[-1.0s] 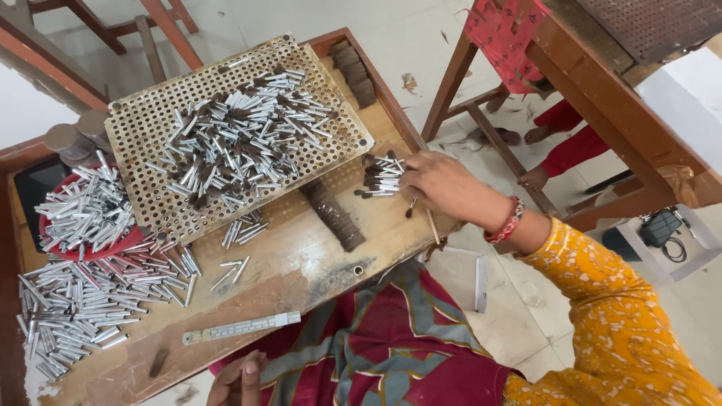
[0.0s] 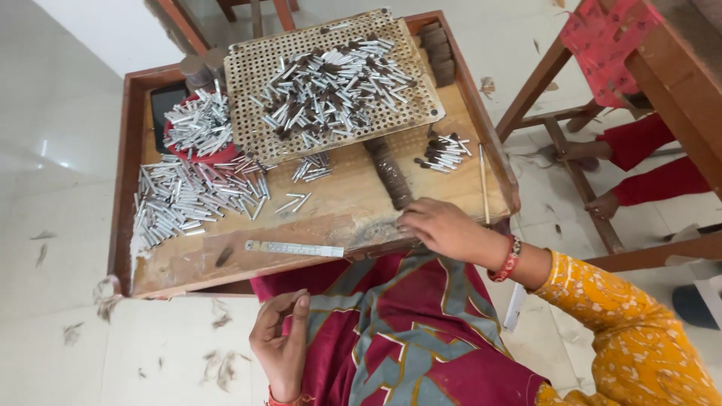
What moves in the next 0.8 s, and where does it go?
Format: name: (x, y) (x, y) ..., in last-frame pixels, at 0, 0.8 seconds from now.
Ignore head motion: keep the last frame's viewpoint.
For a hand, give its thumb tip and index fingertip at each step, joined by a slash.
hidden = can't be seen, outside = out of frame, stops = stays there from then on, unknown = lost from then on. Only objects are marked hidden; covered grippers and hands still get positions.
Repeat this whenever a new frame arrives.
steel ruler: (294, 248) (285, 283)
left hand: (304, 300)/(300, 293) (327, 300)/(327, 271)
right hand: (412, 239)/(401, 229) (342, 269)/(326, 231)

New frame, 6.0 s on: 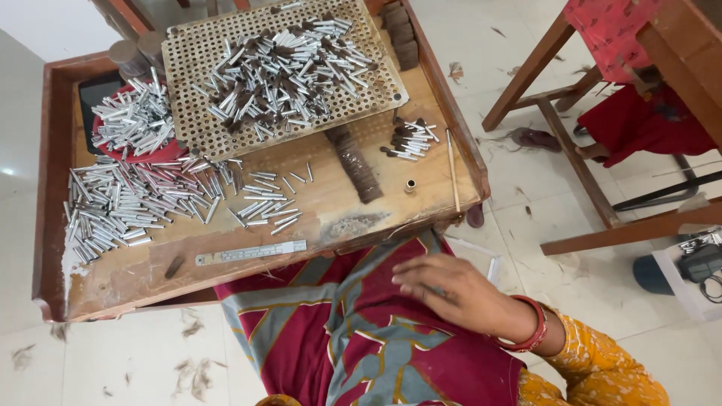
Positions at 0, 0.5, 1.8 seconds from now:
small brass cylinder: (411, 186) (425, 197) (427, 181)
left hand: outside/(324, 405) (351, 222)/(347, 193) (356, 146)/(351, 148)
right hand: (407, 302)/(399, 291) (423, 206)/(421, 191) (391, 206)/(388, 170)

